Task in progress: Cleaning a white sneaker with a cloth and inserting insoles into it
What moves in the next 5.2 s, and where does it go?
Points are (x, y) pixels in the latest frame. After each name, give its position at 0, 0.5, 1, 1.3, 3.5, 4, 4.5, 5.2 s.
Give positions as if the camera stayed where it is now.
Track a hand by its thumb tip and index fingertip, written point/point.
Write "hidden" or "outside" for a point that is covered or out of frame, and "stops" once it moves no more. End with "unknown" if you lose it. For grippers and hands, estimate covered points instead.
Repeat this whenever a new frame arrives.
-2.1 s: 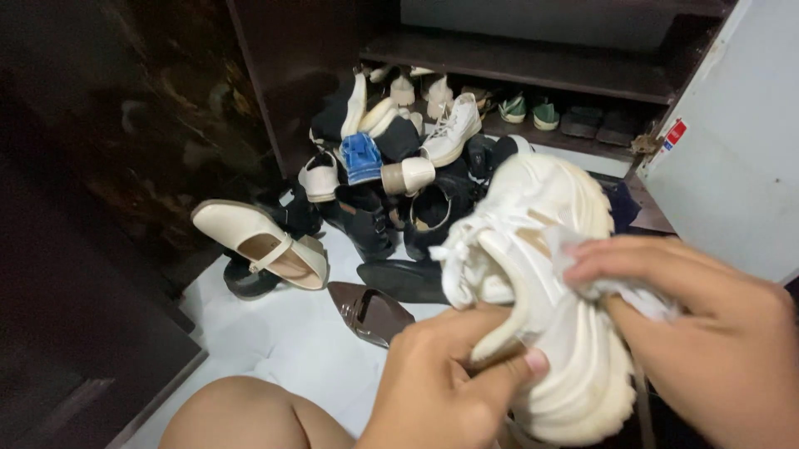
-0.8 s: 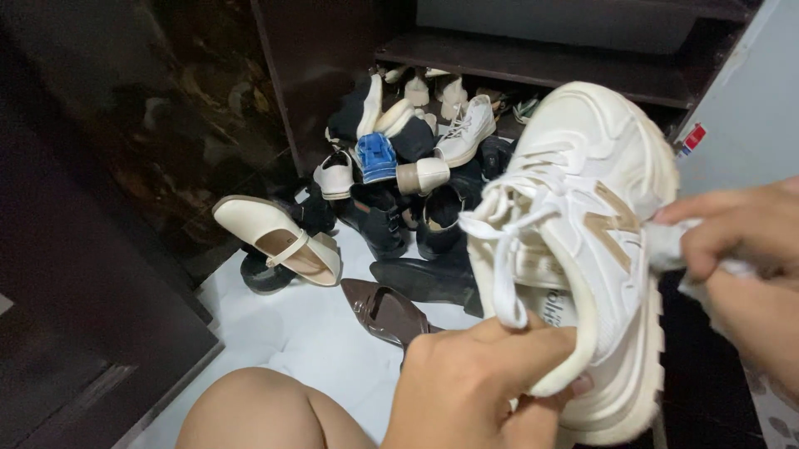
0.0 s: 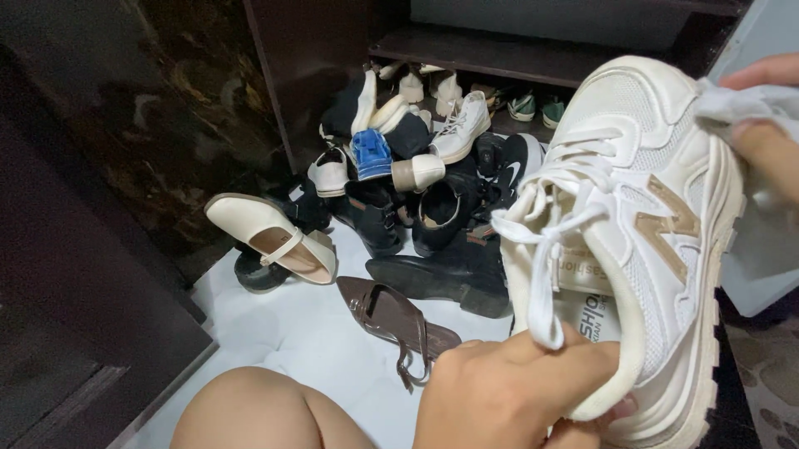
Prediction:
white sneaker with gold N logo: (624, 249) (610, 267) (622, 267) (610, 269) (601, 230) (572, 239) (585, 280) (562, 287)
white cloth: (749, 112) (744, 178) (762, 162) (742, 221) (795, 145) hidden hidden (640, 241)
left hand: (588, 416)/(621, 360) (577, 398)/(606, 355) (583, 397)/(609, 343) (584, 395)/(603, 343) (452, 372)/(488, 343) (400, 332)/(428, 310) (410, 324)/(434, 313) (438, 352)/(461, 332)
right hand: (735, 118)/(720, 91) (693, 184)/(695, 184) (713, 193)/(705, 187) (689, 222)/(704, 188) (768, 102)/(757, 101) unknown

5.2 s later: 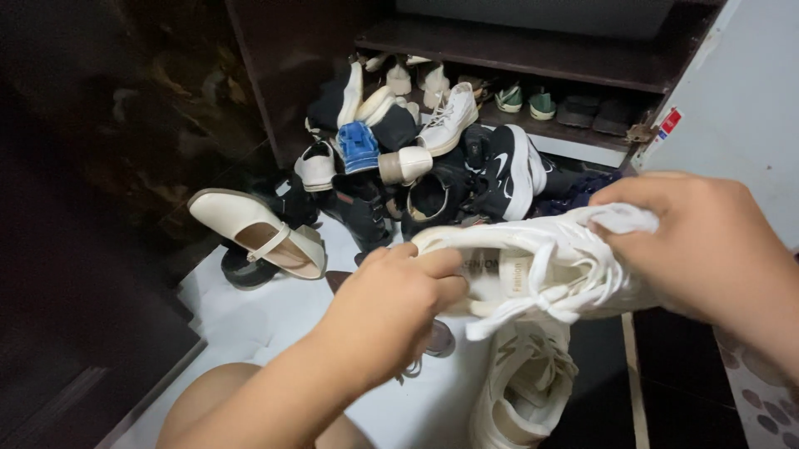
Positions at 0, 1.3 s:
white sneaker with gold N logo: (549, 264) (596, 200)
white cloth: (624, 221) (628, 342)
left hand: (431, 332)/(452, 311) (488, 251)/(527, 249)
right hand: (604, 227)/(611, 202) (618, 293)/(613, 279)

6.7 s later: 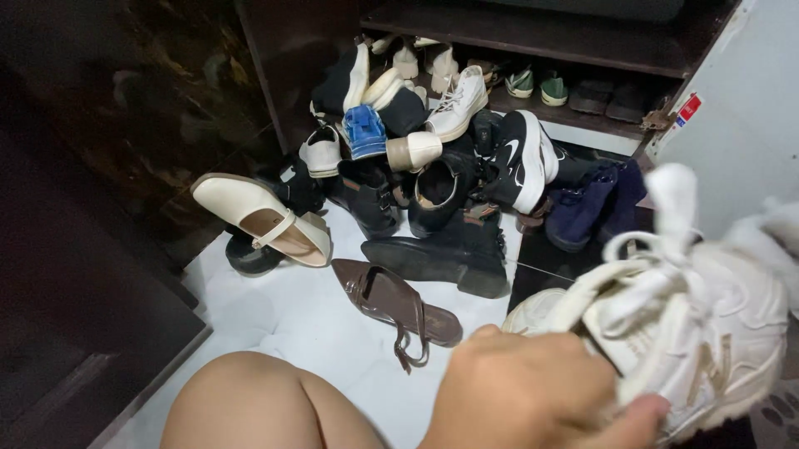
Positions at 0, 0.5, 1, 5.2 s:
white sneaker with gold N logo: (674, 337) (603, 316) (619, 313) (547, 289)
white cloth: hidden (686, 257) (706, 262) (663, 269)
left hand: (647, 414)/(570, 417) (611, 396)/(562, 398) (639, 384)/(580, 392) (447, 399)/(464, 407)

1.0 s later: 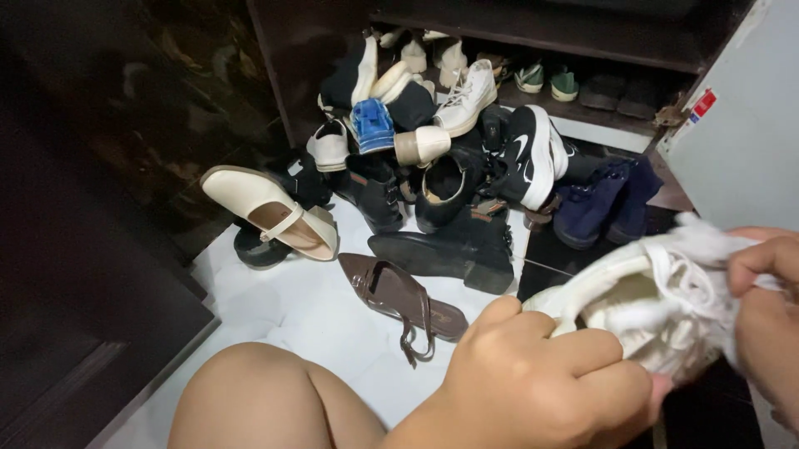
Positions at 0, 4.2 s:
white sneaker with gold N logo: (637, 312) (557, 287)
white cloth: (724, 262) (679, 268)
left hand: (657, 384)/(595, 390) (455, 395)/(471, 403)
right hand: (740, 300)/(725, 284) (658, 239)/(647, 211)

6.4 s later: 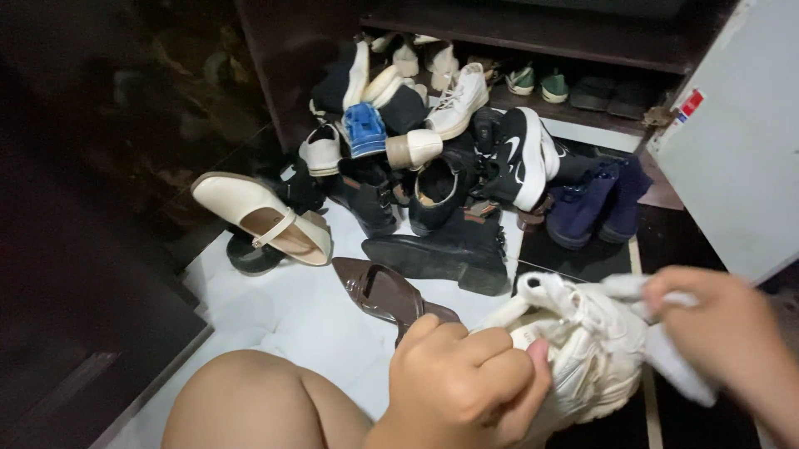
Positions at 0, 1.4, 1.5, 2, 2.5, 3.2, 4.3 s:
white sneaker with gold N logo: (568, 355) (540, 297) (533, 297) (530, 282) (520, 271) (541, 280) (537, 303)
white cloth: (662, 331) (687, 255) (659, 289) (620, 334) (582, 352) (617, 339) (609, 356)
left hand: (541, 344)/(500, 389) (464, 256)/(445, 299) (457, 252)/(438, 299) (448, 229)/(430, 284) (438, 224)/(437, 268) (477, 235)/(471, 280) (476, 253)/(473, 293)
right hand: (660, 315)/(649, 315) (680, 281)/(664, 270) (677, 287)/(659, 276) (650, 320)/(637, 320) (617, 351)/(608, 355) (647, 333)/(632, 334) (617, 339)/(602, 336)

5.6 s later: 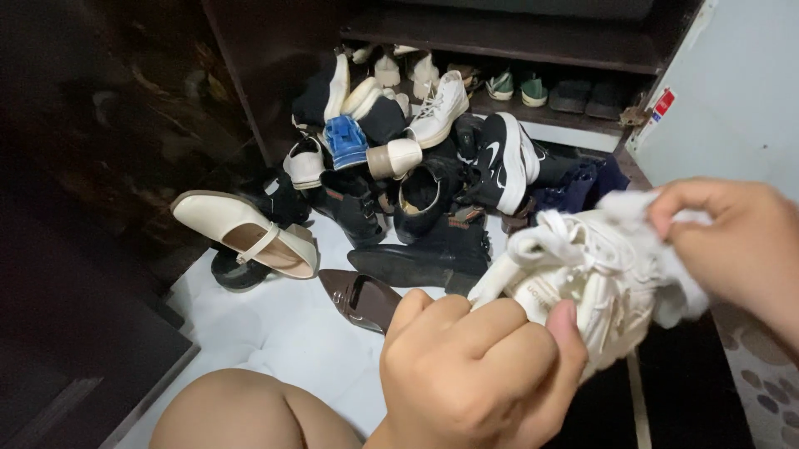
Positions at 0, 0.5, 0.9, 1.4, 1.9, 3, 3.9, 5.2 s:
white sneaker with gold N logo: (574, 293) (537, 305) (444, 314) (486, 326) (616, 326) (605, 382) (570, 385) (577, 390)
white cloth: (659, 249) (688, 291) (631, 295) (550, 242) (521, 263) stops
white chunky sneaker: (531, 357) (531, 357) (531, 357) (531, 357) hidden (531, 349) (500, 362) (494, 382)
left hand: (563, 307)/(517, 374) (498, 289)/(471, 339) (377, 271)/(381, 309) (416, 282)/(420, 316) (582, 257)/(565, 298) outside/(518, 391) outside/(507, 447) outside
right hand: (665, 244)/(652, 242) (690, 252)/(696, 263) (643, 262)/(636, 254) (585, 240)/(587, 228) (652, 357)/(631, 303) (601, 448)/(607, 404) outside outside

